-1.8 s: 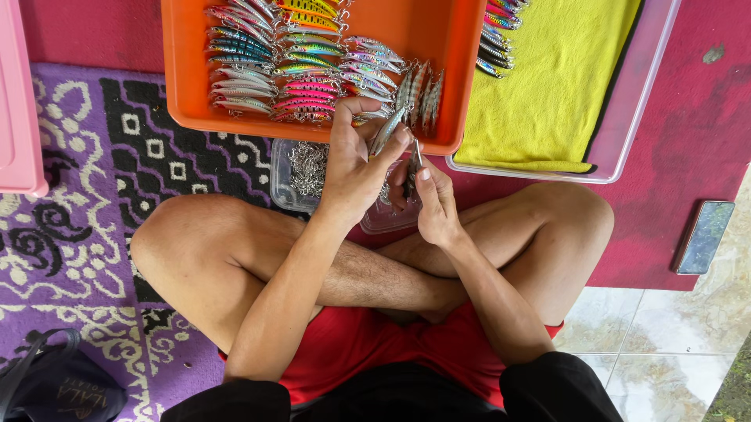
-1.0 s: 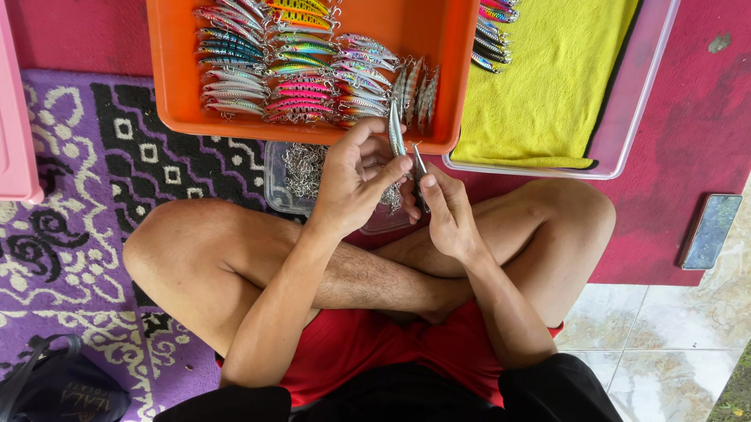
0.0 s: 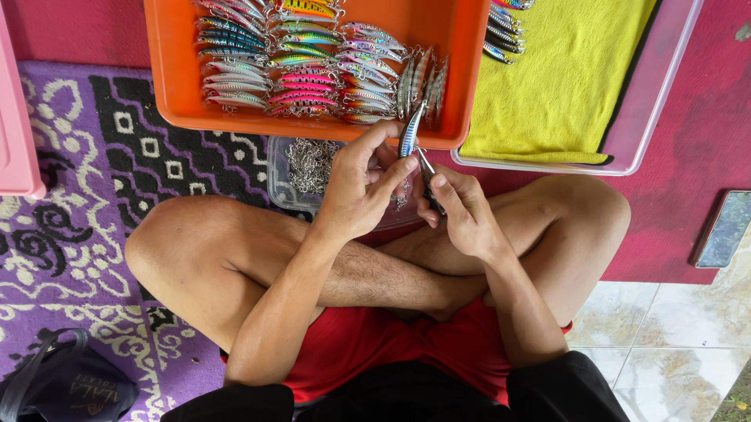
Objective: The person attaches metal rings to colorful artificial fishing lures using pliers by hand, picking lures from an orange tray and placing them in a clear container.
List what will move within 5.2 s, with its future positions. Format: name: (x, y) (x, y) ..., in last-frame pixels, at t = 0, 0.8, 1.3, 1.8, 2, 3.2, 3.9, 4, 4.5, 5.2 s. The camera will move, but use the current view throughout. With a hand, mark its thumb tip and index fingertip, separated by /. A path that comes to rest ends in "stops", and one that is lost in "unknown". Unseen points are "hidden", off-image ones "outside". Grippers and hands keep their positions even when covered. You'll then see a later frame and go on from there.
black-handled metal pliers: (429, 179) (430, 189) (427, 166) (427, 177) (421, 158) (423, 183) (417, 182) (417, 181) (412, 179) (410, 178)
silver-blue striped fishing lure with dark back: (411, 131) (413, 127) (412, 125) (409, 119) (407, 122) (402, 122) (398, 120) (402, 121) outside (377, 18)
left hand: (415, 162)/(417, 138) (422, 158)/(426, 137) (416, 153)/(420, 125) (416, 149)/(419, 125) (410, 148)/(414, 124) (416, 152)/(418, 130) (409, 152)/(416, 127) (410, 152)/(415, 126) (332, 7)/outside (364, 21)/(371, 8)
right hand: (433, 171)/(411, 203) (438, 172)/(414, 203) (438, 173)/(428, 190) (440, 163)/(408, 195) (430, 166)/(423, 185) (432, 163)/(405, 198) (429, 163)/(399, 191) (427, 161)/(399, 191) (408, 179)/(418, 196) (411, 183)/(418, 192)

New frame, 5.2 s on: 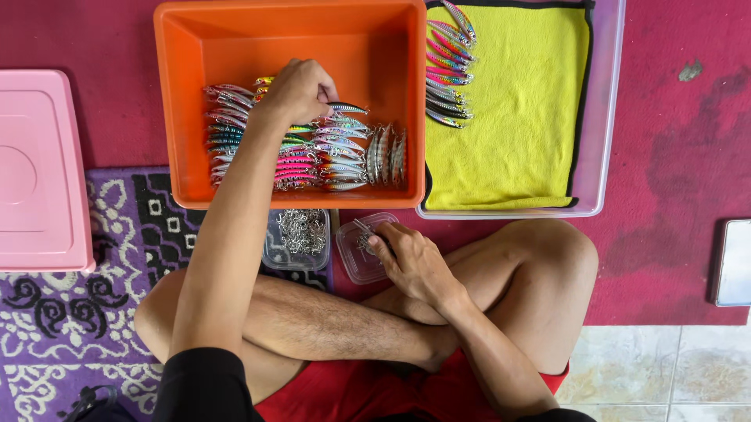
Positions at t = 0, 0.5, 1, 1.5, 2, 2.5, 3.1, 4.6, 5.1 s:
black-handled metal pliers: (371, 236) (373, 236) (494, 185) (462, 125) (479, 163) (395, 255) (399, 256) (410, 256) (414, 228)
silver-blue striped fishing lure with dark back: (442, 120) (442, 120) (442, 120) (442, 120) (392, 147) (346, 173) (340, 180) (363, 201) (371, 204)
left hand: (332, 113)/(336, 103) (331, 115)/(339, 104) (328, 105)/(344, 100) (367, 227)/(366, 202) (375, 212)/(379, 203) (332, 203)/(343, 181) (333, 200)/(330, 177) (358, 229)/(369, 207) (368, 234)/(373, 208)
right hand: (369, 240)/(382, 247) (370, 242)/(383, 249) (462, 184)/(459, 185) (460, 131)/(461, 126) (459, 172)/(473, 167) (380, 261)/(396, 260) (397, 264)/(418, 258) (397, 272)/(406, 260) (390, 238)/(397, 228)

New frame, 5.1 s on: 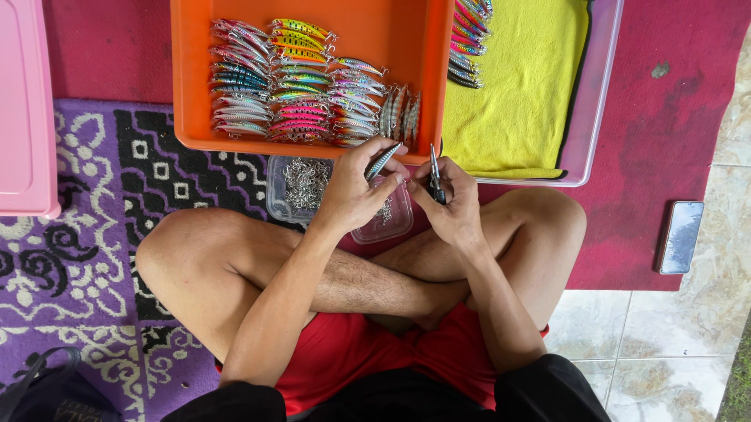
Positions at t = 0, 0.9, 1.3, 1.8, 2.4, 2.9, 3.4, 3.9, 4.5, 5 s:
black-handled metal pliers: (435, 178) (441, 176) (445, 177) (451, 177) (433, 200) (415, 205) stops
small metal treble hook with ring: (406, 181) (412, 183) (416, 184) (423, 186) (410, 175) stops
left hand: (398, 177)/(407, 149) (410, 178)/(419, 156) (415, 182)/(421, 155) (424, 185)/(423, 147) (408, 171)/(401, 133) (409, 177)/(403, 130) stops
right hand: (411, 188)/(419, 178) (412, 184)/(421, 176) (415, 190)/(423, 180) (420, 189)/(428, 180) (446, 195)/(410, 210) (424, 194)/(395, 216) stops

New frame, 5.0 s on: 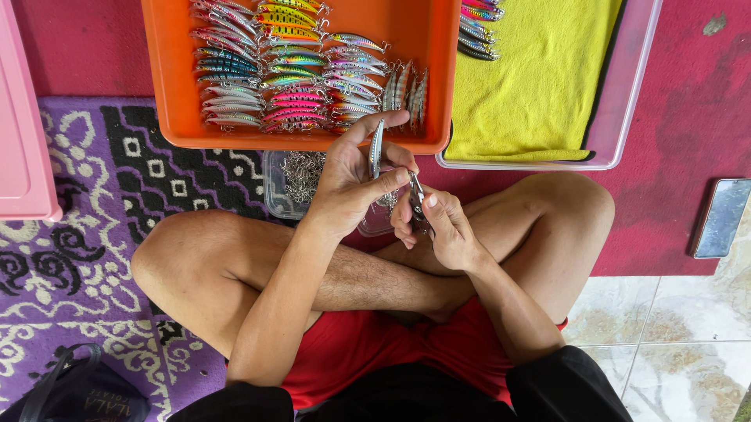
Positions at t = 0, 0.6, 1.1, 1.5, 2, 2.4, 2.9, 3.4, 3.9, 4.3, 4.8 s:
black-handled metal pliers: (418, 203) (431, 177) (426, 179) (435, 181) (426, 167) (430, 182) (428, 182) (424, 173) (420, 152) (424, 182) (416, 155)
silver-blue striped fishing lure with dark back: (375, 149) (393, 157) (388, 162) (383, 164) (388, 161) (386, 162) (384, 162) (383, 158) (387, 151) (385, 157) (381, 160)
small metal treble hook with ring: (412, 171) (423, 142) (420, 144) (420, 146) (416, 146) (424, 140) (421, 136) (416, 137) (408, 135) (414, 136) (407, 140)
left hand: (412, 173)/(404, 114) (405, 152)/(420, 130) (405, 151)/(422, 137) (403, 149)/(425, 141) (402, 149)/(420, 134) (407, 147)/(425, 131) (406, 146)/(429, 142) (399, 141)/(417, 133) (398, 143)/(407, 123) (402, 145)/(417, 124) (397, 146)/(409, 127)
right hand: (430, 195)/(401, 220) (437, 165)/(409, 190) (429, 164)/(405, 192) (443, 164)/(424, 196) (435, 168)/(426, 198) (442, 168)/(417, 199) (438, 162)/(413, 196) (427, 153)/(407, 193) (429, 160)/(426, 183) (433, 155)/(409, 192) (423, 160)/(417, 190)

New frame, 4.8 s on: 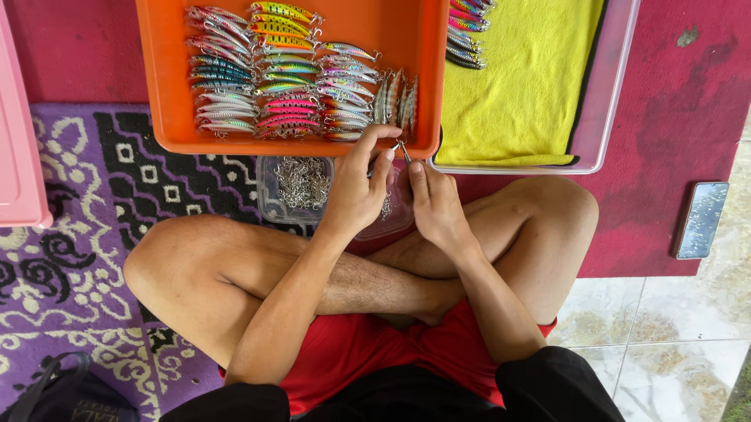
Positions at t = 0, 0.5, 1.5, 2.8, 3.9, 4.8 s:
black-handled metal pliers: (408, 158) (412, 206) (390, 196) (424, 209) (451, 166) (452, 173)
silver-blue striped fishing lure with dark back: (374, 162) (344, 140) (354, 145) (363, 160) (378, 159) (386, 167)
small metal treble hook with ring: (399, 143) (364, 119) (373, 130) hidden hidden hidden
small metal treble hook with ring: hidden hidden hidden (390, 181) (397, 170) (407, 177)
left hand: (389, 149)/(401, 130) (357, 133)/(359, 107) (371, 141)/(369, 110) (380, 174)/(381, 122) (395, 179)/(390, 129) (411, 188)/(402, 132)
right hand: (415, 163)/(410, 192) (408, 209)/(424, 211) (387, 199)/(402, 205) (420, 192)/(412, 226) (414, 174)/(423, 165) (409, 169)/(427, 173)

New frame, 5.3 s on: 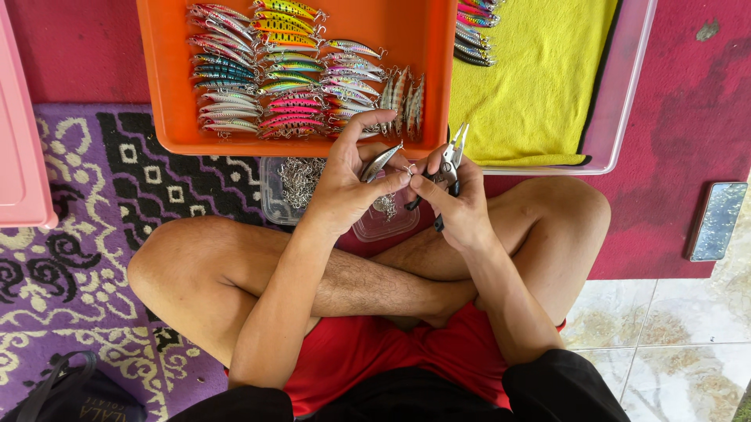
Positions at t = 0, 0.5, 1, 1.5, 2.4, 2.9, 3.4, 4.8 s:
black-handled metal pliers: (449, 166) (445, 170) (447, 171) (399, 186) (398, 182) (418, 179) (417, 179) (407, 192)
silver-blue striped fishing lure with dark back: (380, 163) (382, 166) (384, 171) (366, 145) (370, 146) (360, 136) (368, 128) (392, 145)
small metal treble hook with ring: (411, 170) (413, 176) (417, 180) (392, 149) (395, 150) (419, 143) (411, 141) (399, 158)
left hand: (418, 183)/(400, 116) (414, 184)/(401, 118) (414, 187)/(399, 120) (397, 154)/(368, 115) (397, 156)/(374, 121) (367, 155)/(374, 135) (375, 144)/(381, 134) (394, 172)/(398, 149)
right hand: (411, 179)/(429, 175) (408, 187)/(426, 179) (420, 193)/(434, 183) (409, 184)/(380, 202) (400, 182)/(373, 204) (429, 167)/(402, 192) (423, 163)/(400, 192) (413, 174)/(396, 206)

